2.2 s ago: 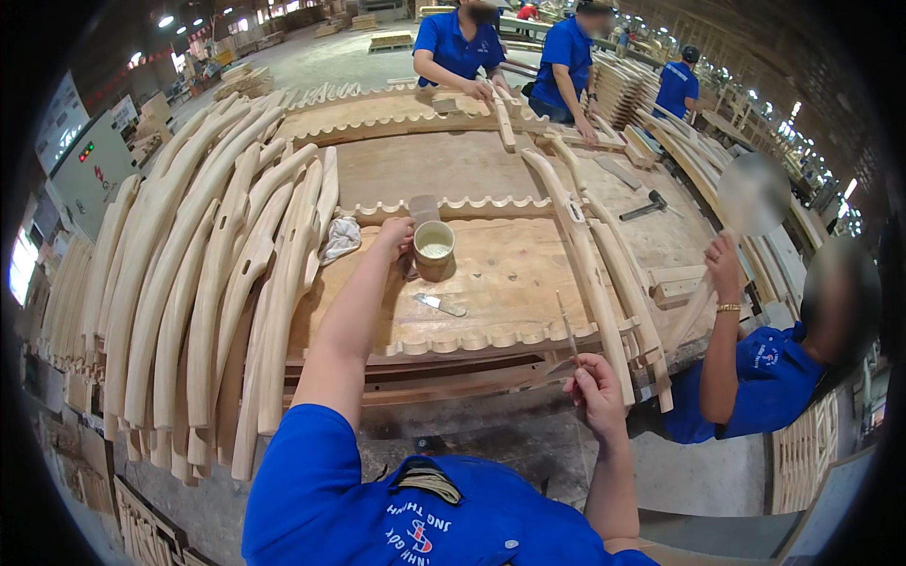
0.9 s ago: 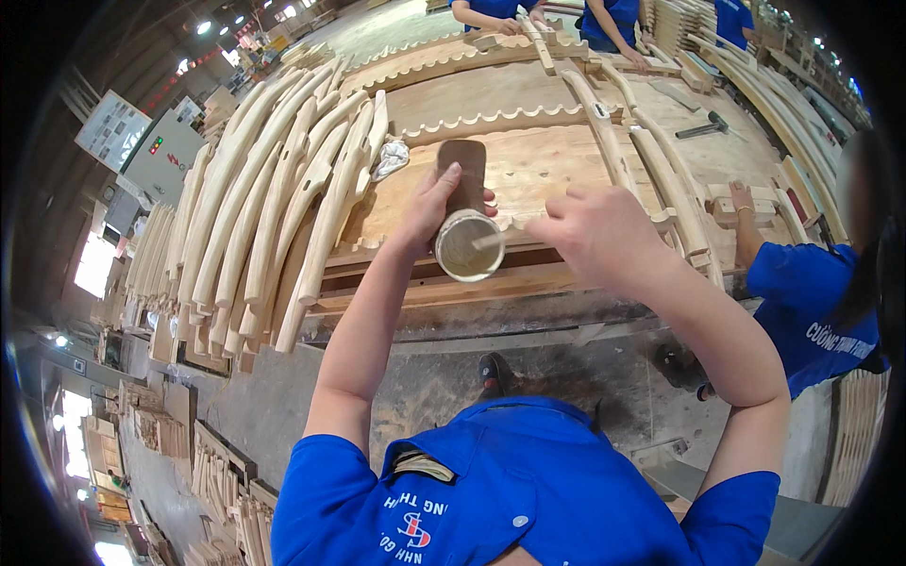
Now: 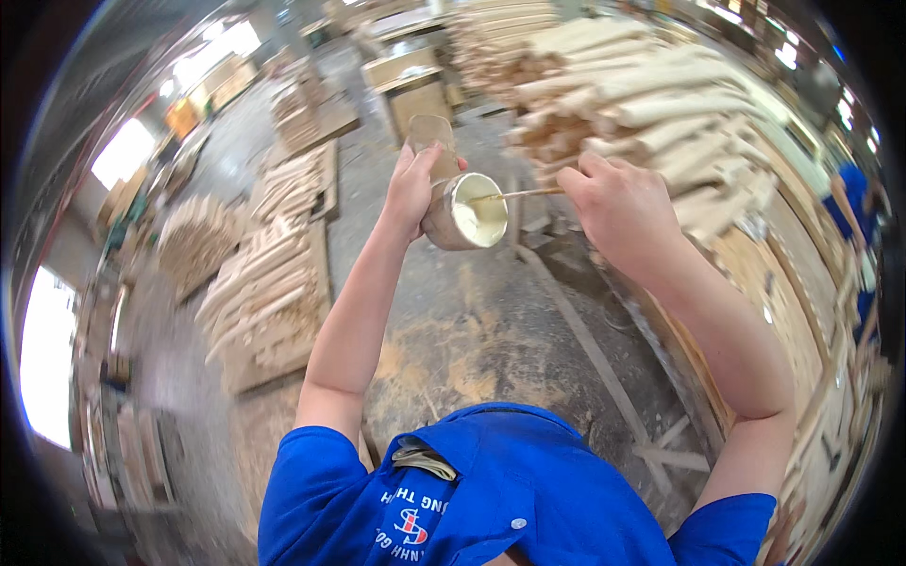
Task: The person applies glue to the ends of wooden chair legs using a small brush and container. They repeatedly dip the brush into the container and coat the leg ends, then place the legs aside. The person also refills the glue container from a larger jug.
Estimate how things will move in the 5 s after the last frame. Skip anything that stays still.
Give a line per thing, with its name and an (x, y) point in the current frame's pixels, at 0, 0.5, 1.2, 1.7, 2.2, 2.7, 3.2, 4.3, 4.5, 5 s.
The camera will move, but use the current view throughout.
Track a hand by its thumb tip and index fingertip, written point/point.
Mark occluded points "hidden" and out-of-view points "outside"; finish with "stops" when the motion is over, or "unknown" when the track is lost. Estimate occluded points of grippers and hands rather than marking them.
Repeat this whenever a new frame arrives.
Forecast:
glue cup with flat brown handle: (466, 211) (310, 240) (305, 184) (329, 147) (352, 110) (349, 103) (355, 76) (377, 70) (374, 71) (356, 73)
thin wooden glue applicator stick: (524, 194) (324, 202) (322, 115) (408, 125) (444, 94) (413, 67) (422, 41) (440, 40) (442, 39) (400, 42)
flat wooden stirring paddle: hidden hidden hidden hidden hidden hidden hidden (433, 43) (434, 42) (396, 47)
left hand: (436, 142)/(446, 143) (282, 204)/(293, 204) (290, 170)/(297, 170) (323, 143)/(331, 136) (346, 105)/(354, 103) (343, 100)/(348, 98) (347, 72)/(351, 74) (368, 69)/(370, 70) (366, 70)/(369, 72) (347, 71)/(350, 72)
right hand: (587, 196)/(588, 197) (350, 179)/(350, 179) (338, 106)/(338, 104) (405, 135)/(405, 137) (435, 100)/(431, 102) (411, 72)/(411, 78) (416, 48)/(418, 49) (438, 43)/(438, 47) (442, 42)/(441, 46) (408, 41)/(406, 45)

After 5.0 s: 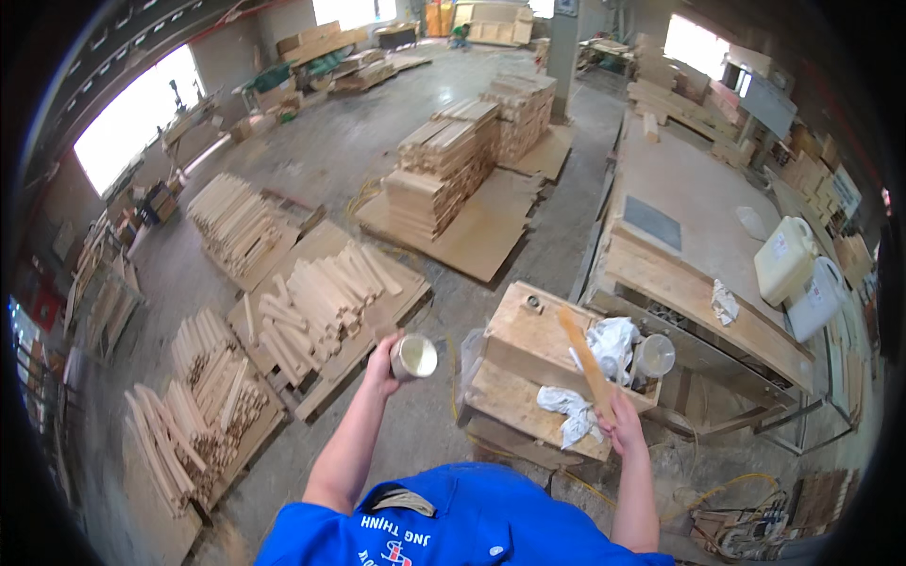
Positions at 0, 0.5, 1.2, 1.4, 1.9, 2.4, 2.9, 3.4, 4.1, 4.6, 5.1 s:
glue cup with flat brown handle: (413, 357) (322, 358) (268, 359) (265, 361) (265, 355) (261, 373) (243, 336) (274, 373) (262, 347) (248, 337) (258, 341)
thin wooden glue applicator stick: (579, 409) (341, 375) (256, 410) (258, 414) (256, 423) (270, 399) (295, 359) (266, 400) (241, 401) (273, 386) (316, 382)
flat wooden stirring paddle: (586, 362) (333, 369) (259, 390) (263, 392) (267, 395) (274, 409) (274, 393) (270, 409) (267, 391) (265, 377) (298, 391)
left hand: (397, 333)/(411, 334) (309, 334)/(323, 330) (259, 329)/(272, 324) (256, 329)/(270, 324) (261, 324)/(274, 319) (256, 340)/(269, 329) (222, 313)/(237, 294) (268, 343)/(284, 327) (254, 320)/(267, 299) (234, 308)/(247, 287) (243, 314)/(256, 293)
right hand: (616, 394)/(605, 387) (374, 390)/(368, 374) (289, 416)/(285, 401) (290, 420)/(285, 403) (293, 425)/(292, 412) (300, 422)/(302, 410) (302, 413)/(300, 396) (301, 424)/(301, 406) (284, 418)/(292, 404) (314, 414)/(315, 391) (345, 425)/(342, 402)

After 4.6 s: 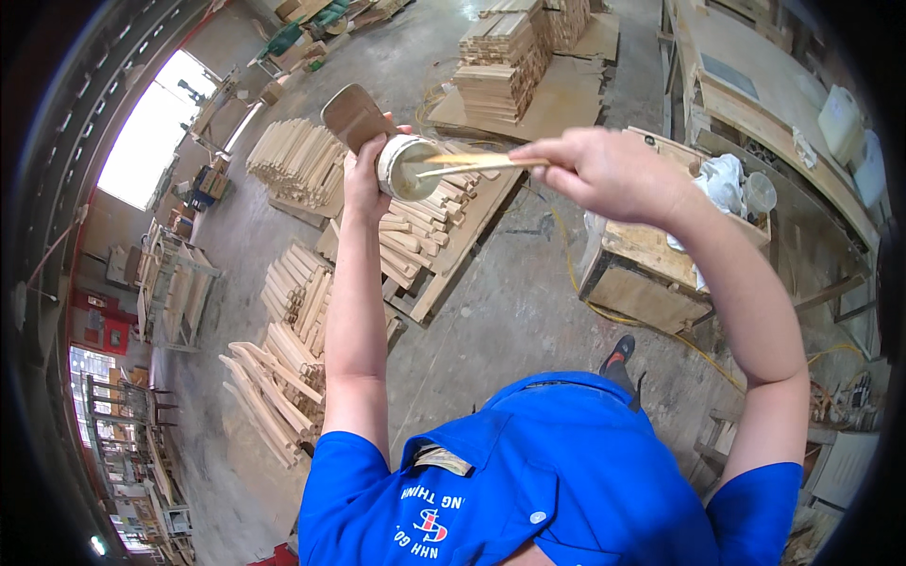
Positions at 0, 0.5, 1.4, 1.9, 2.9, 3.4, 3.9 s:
glue cup with flat brown handle: (408, 167) (424, 165) (450, 179) (452, 183) (447, 167) (492, 147) (587, 93)
thin wooden glue applicator stick: (484, 167) (525, 165) (518, 195) (513, 200) (535, 196) (635, 176) (691, 187)
flat wooden stirring paddle: (474, 158) (502, 182) (525, 193) (510, 177) (523, 180) (579, 198) (637, 215)
left hand: (391, 134)/(400, 116) (407, 133)/(415, 116) (444, 143)/(458, 135) (447, 143)/(461, 133) (438, 125)/(449, 111) (492, 97)/(498, 88) (589, 45)/(591, 23)
right hand: (551, 175)/(533, 166) (570, 200)/(551, 188) (573, 205)/(557, 193) (573, 197)/(550, 186) (592, 198)/(560, 179) (636, 218)/(609, 201) (685, 234)/(649, 215)

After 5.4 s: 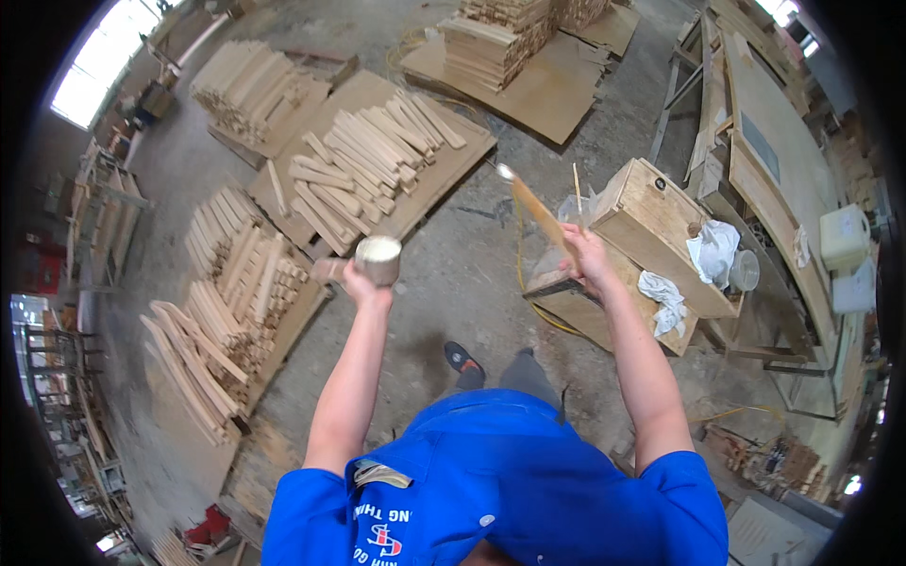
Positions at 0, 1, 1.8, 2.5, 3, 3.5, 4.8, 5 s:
glue cup with flat brown handle: (377, 260) (407, 354) (407, 362) (414, 321) (382, 340) (377, 318) (631, 397) (580, 328)
thin wooden glue applicator stick: (578, 191) (574, 255) (580, 257) (445, 260) (379, 349) (398, 304) (642, 422) (613, 411)
flat wooden stirring paddle: (541, 214) (581, 254) (585, 243) (479, 229) (376, 327) (392, 301) (587, 426) (565, 406)
left hand: (350, 255)/(363, 244) (384, 344)/(387, 342) (384, 356)/(390, 349) (407, 299)/(422, 303) (390, 318)/(398, 326) (384, 289)/(393, 297) (608, 406)/(652, 315) (501, 352)/(546, 249)
right hand: (568, 231)/(556, 227) (584, 265)/(587, 268) (601, 243)/(601, 246) (499, 234)/(493, 235) (405, 311)/(400, 309) (433, 290)/(421, 286) (617, 455)/(604, 437) (591, 435)/(579, 417)

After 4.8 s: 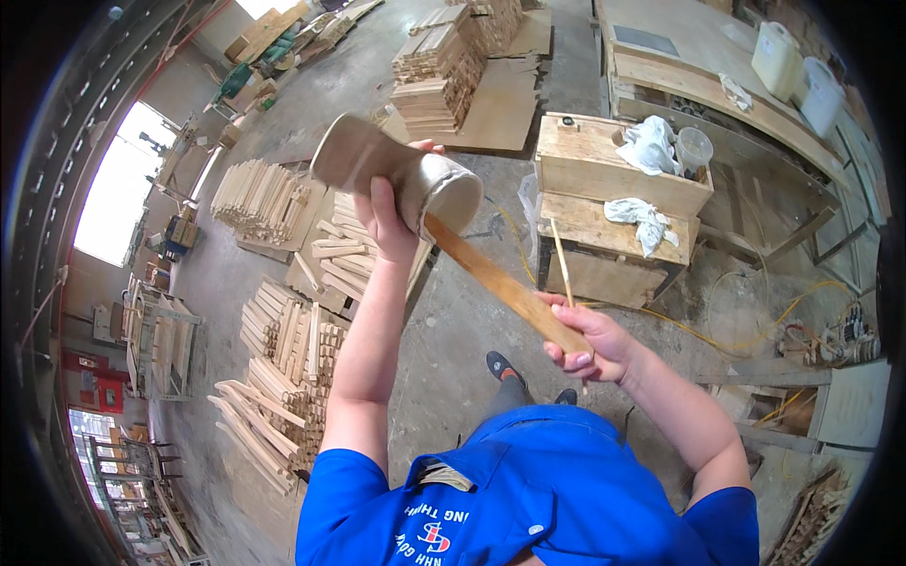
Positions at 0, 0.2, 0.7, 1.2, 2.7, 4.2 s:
glue cup with flat brown handle: (435, 194) (402, 184) (403, 218) (409, 291) (444, 346) (432, 327)
thin wooden glue applicator stick: (562, 265) (522, 263) (497, 194) (524, 179) hidden (531, 128)
flat wooden stirring paddle: (503, 284) (473, 273) (457, 204) (530, 185) (536, 180) (527, 165)
left hand: (375, 182)/(394, 139) (343, 201)/(359, 156) (376, 222)/(392, 203) (390, 290)/(402, 278) (419, 345)/(436, 339) (410, 326)/(420, 315)
right hand: (558, 307)/(534, 295) (517, 294)/(491, 278) (492, 218)/(476, 219) (545, 188)/(548, 187) (532, 172)/(539, 174) (541, 144)/(545, 153)

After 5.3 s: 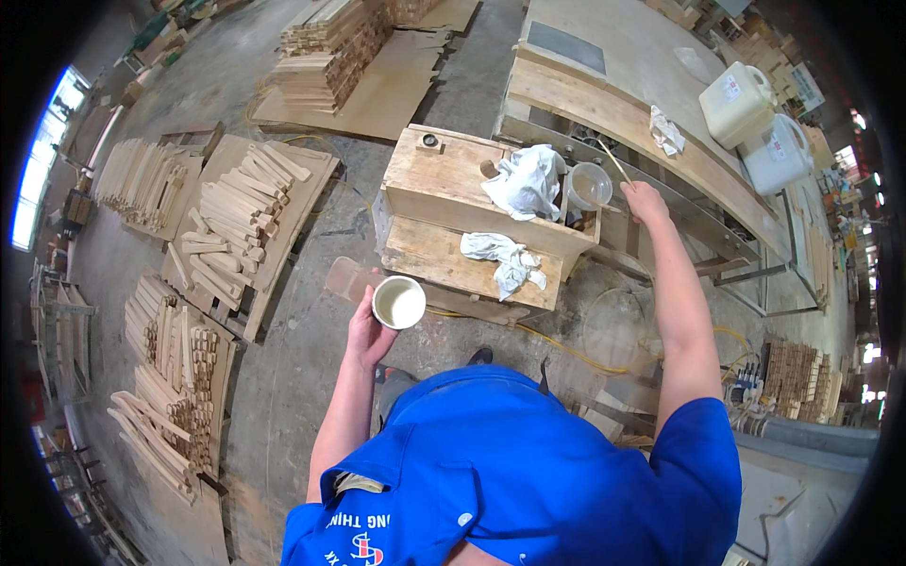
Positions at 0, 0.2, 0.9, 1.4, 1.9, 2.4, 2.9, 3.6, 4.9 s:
glue cup with flat brown handle: (396, 303) (419, 301) (428, 210) (555, 260) (591, 231) (566, 237) (595, 215) (613, 240) (692, 262)
thin wooden glue applicator stick: (616, 161) (622, 175) (597, 194) hidden hidden hidden hidden hidden hidden
white plastic jug: (777, 154) (777, 154) (777, 154) (777, 154) (777, 154) (777, 154) (777, 154) (776, 161) (754, 203)
left hand: (365, 286)/(379, 268) (393, 282)/(410, 266) (460, 198)/(458, 215) (555, 222)/(567, 234) (581, 199)/(584, 205) (560, 217)/(561, 218) (588, 192)/(589, 194) (603, 223)/(602, 225) (683, 246)/(689, 250)
right hand: (622, 185)/(627, 192) (637, 190)/(640, 189) (615, 181)/(613, 181) (600, 173)/(568, 180) (681, 227)/(660, 237) (791, 211)/(783, 208) (808, 129)/(808, 130) (783, 131)/(786, 136) (763, 230)/(753, 232)

